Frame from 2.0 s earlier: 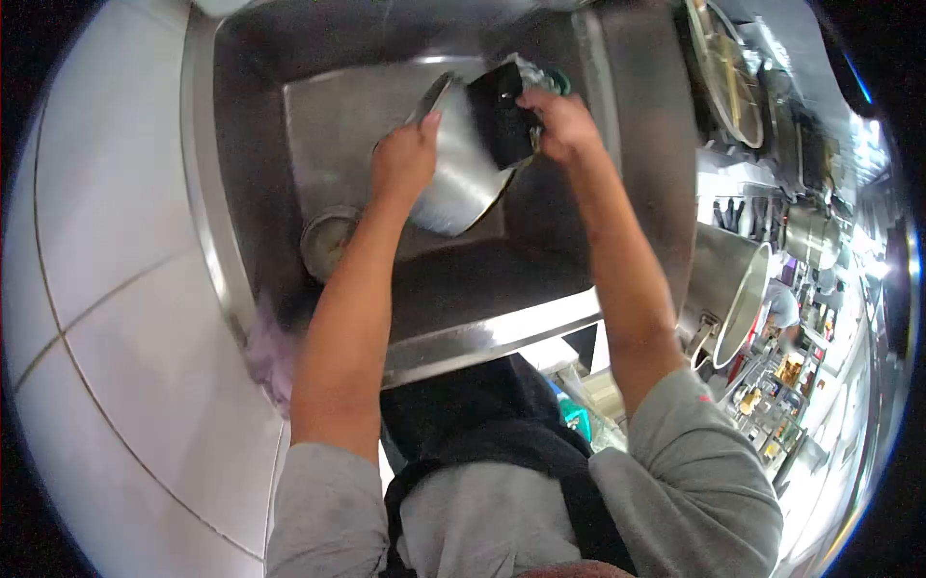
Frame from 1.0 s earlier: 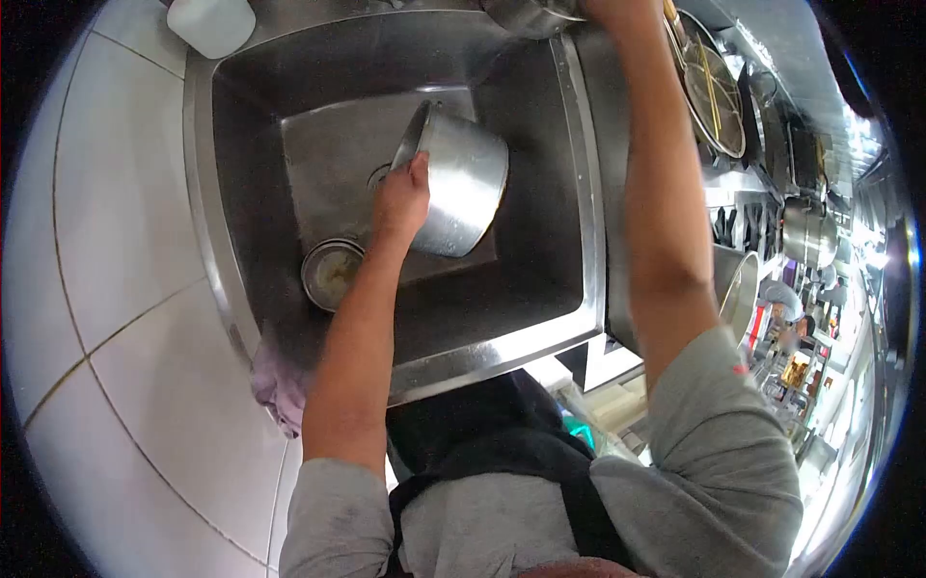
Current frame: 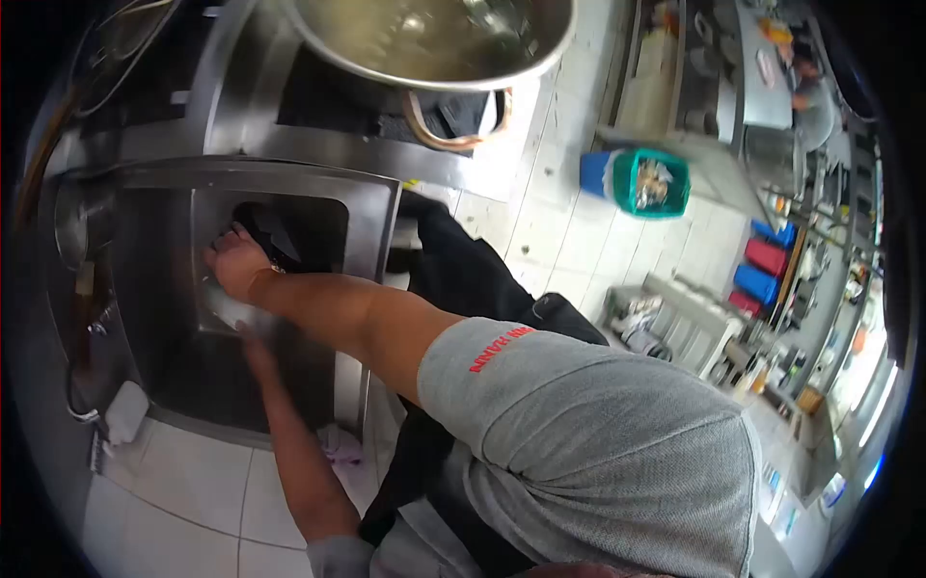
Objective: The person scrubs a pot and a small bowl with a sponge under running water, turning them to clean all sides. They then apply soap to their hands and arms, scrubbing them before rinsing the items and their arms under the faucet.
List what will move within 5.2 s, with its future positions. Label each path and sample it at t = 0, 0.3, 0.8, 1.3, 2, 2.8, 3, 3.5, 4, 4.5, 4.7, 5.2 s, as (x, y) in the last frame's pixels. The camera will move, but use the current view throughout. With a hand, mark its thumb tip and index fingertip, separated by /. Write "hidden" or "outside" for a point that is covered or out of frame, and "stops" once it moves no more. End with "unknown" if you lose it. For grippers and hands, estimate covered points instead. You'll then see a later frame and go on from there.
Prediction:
aluminium pot with blackened base: (231, 301) (237, 314) (234, 315) (243, 309) (275, 316) (287, 334) (284, 327) (287, 306) (262, 299) (271, 304) (289, 296) (269, 302)
green and black scouring pads: (210, 257) hidden hidden hidden (215, 301) (237, 319) (220, 243) (237, 336) (254, 333) (212, 270) (229, 303) (214, 288)
left hand: (236, 323)/(245, 319) (249, 318)/(259, 322) (250, 321)/(255, 323) (248, 333)/(240, 323) (251, 337)/(286, 325) (263, 361)/(268, 350) (263, 353)/(274, 340) (264, 341)/(282, 325) (259, 344)/(290, 323) (253, 345)/(287, 325) (230, 329)/(261, 314) (247, 330)/(273, 322)
right hand: (221, 271)/(211, 256) (226, 268)/(222, 256) (231, 266)/(228, 260) (232, 265)/(233, 261) (229, 307)/(213, 293) (238, 335)/(221, 317) (230, 254)/(214, 250) (240, 334)/(224, 330) (250, 332)/(228, 323) (236, 281)/(219, 273) (227, 294)/(211, 288) (223, 288)/(217, 274)

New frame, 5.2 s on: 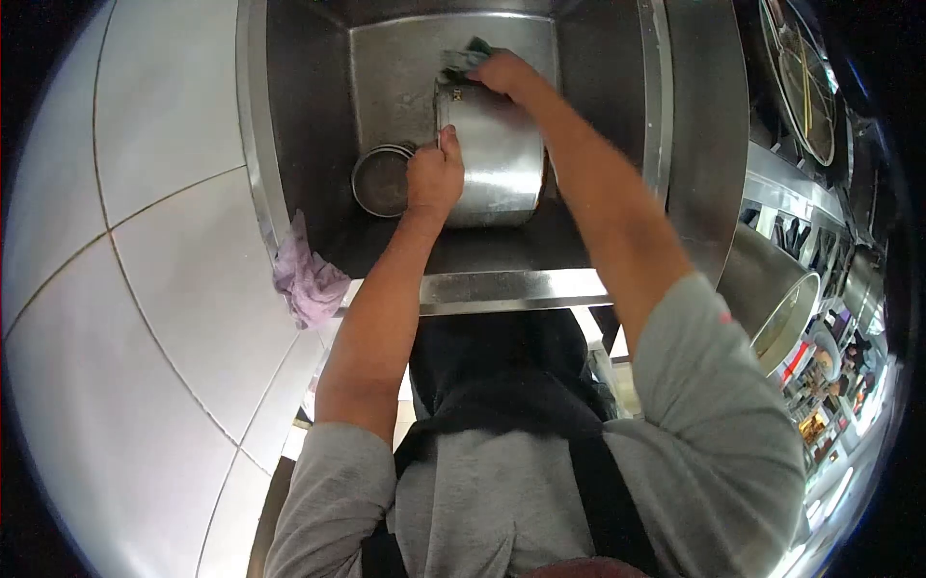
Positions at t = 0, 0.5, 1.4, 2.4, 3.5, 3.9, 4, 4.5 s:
aluminium pot with blackened base: (489, 156) (492, 153) (482, 120) (481, 154) (491, 153) (504, 139) (478, 134) (458, 135)
green and black scouring pads: (466, 61) (506, 76) hidden (486, 101) (528, 81) (583, 95) (574, 108) (477, 66)
left hand: (449, 128)/(448, 154) (453, 148)/(448, 181) (440, 105)/(441, 138) (442, 145)/(432, 170) (451, 127)/(441, 154) (476, 87)/(463, 109) (429, 90)/(433, 109) (373, 131)/(388, 134)
right hand: (473, 76)/(482, 64) (516, 92)/(523, 67) outside (503, 108)/(507, 80) (518, 112)/(530, 93) (578, 128)/(594, 101) (559, 132)/(580, 93) (469, 115)/(466, 80)

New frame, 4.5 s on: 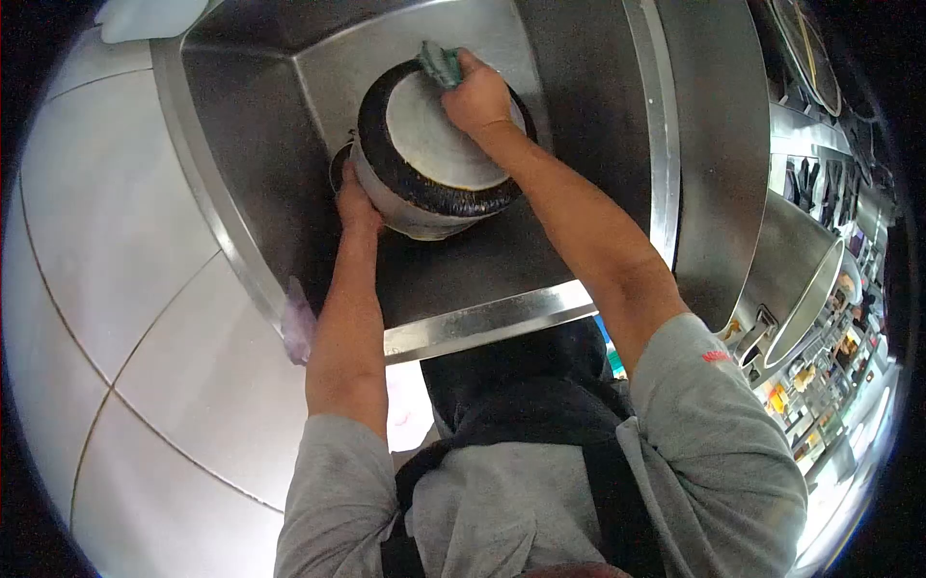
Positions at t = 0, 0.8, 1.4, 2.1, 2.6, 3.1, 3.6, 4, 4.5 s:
aluminium pot with blackened base: (438, 144) (476, 75) (475, 103) stops
green and black scouring pads: (440, 65) outside hidden hidden hidden hidden hidden hidden hidden
white soap bottle: (153, 14) (153, 14) (153, 14) (296, 56) (348, 104) outside hidden hidden outside
white soap pump head: hidden hidden hidden outside outside (711, 130) (597, 240) (683, 215) hidden
left hand: (346, 161)/(364, 158) (378, 87)/(399, 95) (222, 14)/(164, 51) (344, 68)/(228, 31) (392, 160)/(289, 86) unknown
right hand: (445, 127)/(432, 87) outside unknown

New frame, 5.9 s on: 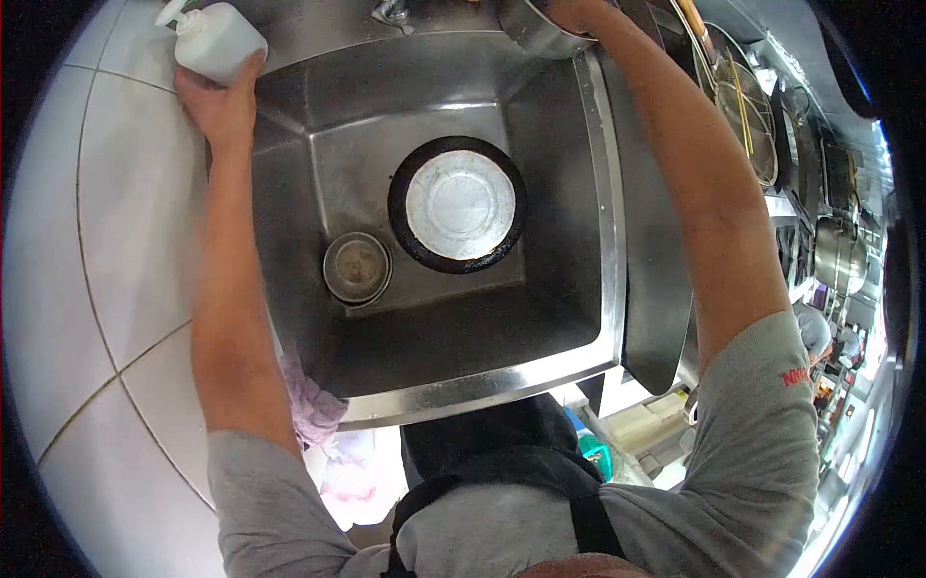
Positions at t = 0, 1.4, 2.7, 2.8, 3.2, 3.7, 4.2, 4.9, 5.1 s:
aluminium pot with blackened base: (457, 204) (457, 204) (457, 204) (457, 204) (457, 204) (457, 204) (457, 204) (435, 171) (431, 162)
green and black scouring pads: hidden hidden outside outside (610, 8) (578, 9) (544, 85) (437, 153) (468, 149)
left hand: (262, 54)/(198, 57) (429, 292)/(424, 279) (367, 182)/(364, 171) (391, 177)/(388, 166) outside/(551, 2) outside outside/(551, 2) (408, 201)/(430, 208) (398, 189)/(424, 195)
right hand: (541, 13)/outside (550, 4)/outside outside outside outside outside (553, 33)/(546, 9) (437, 174)/(434, 148) (469, 171)/(466, 147)

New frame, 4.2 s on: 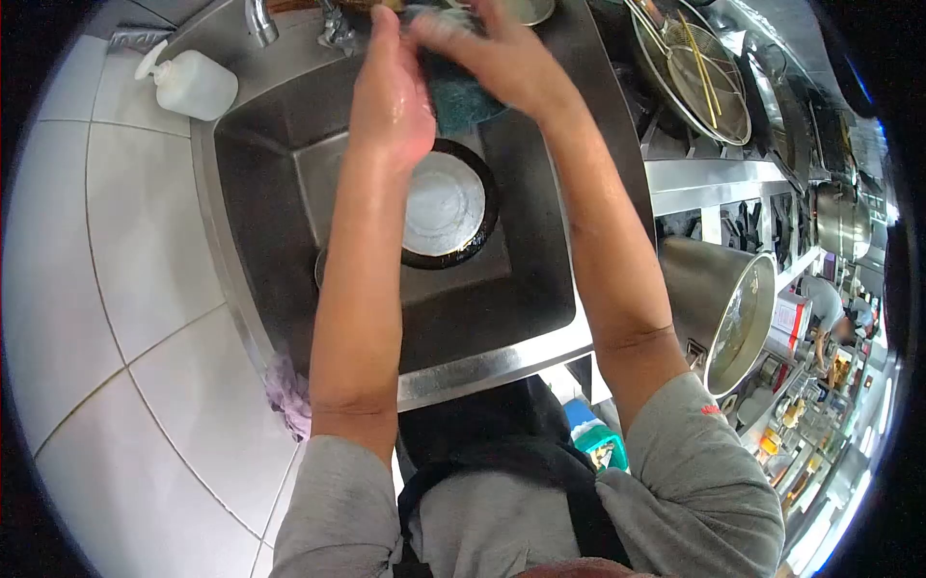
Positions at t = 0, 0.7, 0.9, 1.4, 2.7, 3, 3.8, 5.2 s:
aluminium pot with blackened base: (446, 204) (408, 173) (404, 165) (383, 152) (403, 165) (401, 167) (384, 161) (413, 162)
green and black scouring pads: (456, 79) (401, 158) (431, 150) (411, 183) (422, 160) (390, 170) (402, 176) (432, 114)
left hand: (379, 7)/(442, 4) (381, 205)/(405, 209) (371, 195)/(398, 198) (364, 178)/(330, 171) (386, 204)/(393, 222) (376, 202)/(399, 202) (373, 172)/(380, 178) (377, 190)/(393, 202)
right hand: (453, 30)/(451, 9) (405, 177)/(398, 153) (436, 171)/(431, 148) (390, 161)/(400, 154) (425, 170)/(432, 148) (397, 170)/(386, 151) (385, 172)/(395, 163) (427, 126)/(429, 108)

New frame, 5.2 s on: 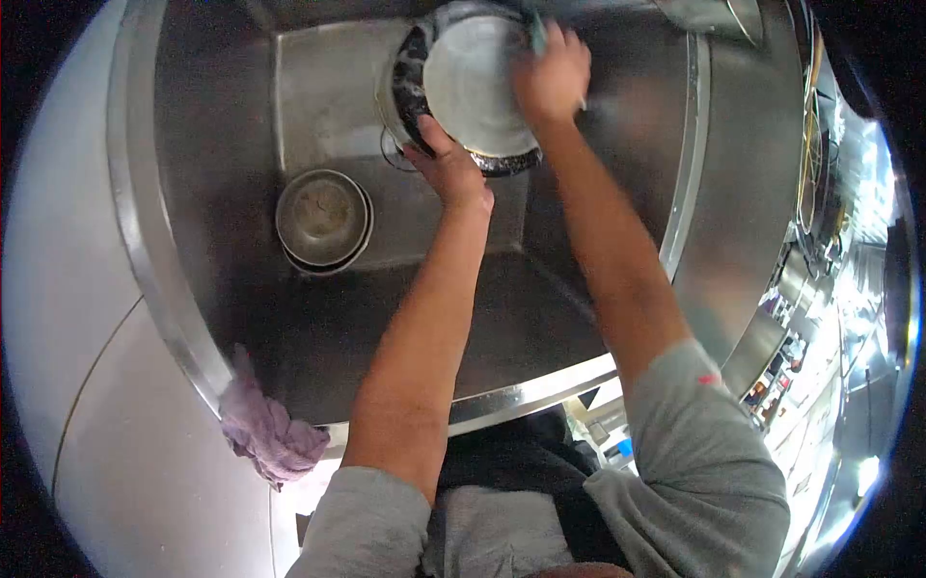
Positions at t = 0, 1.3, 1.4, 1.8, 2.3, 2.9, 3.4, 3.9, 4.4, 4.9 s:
green and black scouring pads: (540, 40) (452, 56) (510, 83) (534, 36) (449, 134) (432, 131) (471, 126) (541, 50) (528, 19) (520, 70)
left hand: (417, 114)/(415, 133) (426, 122)/(434, 118) (424, 117)/(441, 117) (421, 120)/(459, 107) (418, 120)/(457, 109) (415, 127)/(438, 112) (428, 119)/(437, 115) (424, 119)/(436, 116) (422, 123)/(440, 116) (412, 121)/(447, 111)
right hand: (524, 52)/(540, 32) (485, 81)/(485, 54) (515, 85)/(521, 59) (522, 48)/(533, 24) (475, 128)/(470, 106) (445, 144)/(446, 116) (480, 141)/(479, 103) (540, 70)/(551, 48) (534, 49)/(536, 17) (521, 89)/(529, 59)

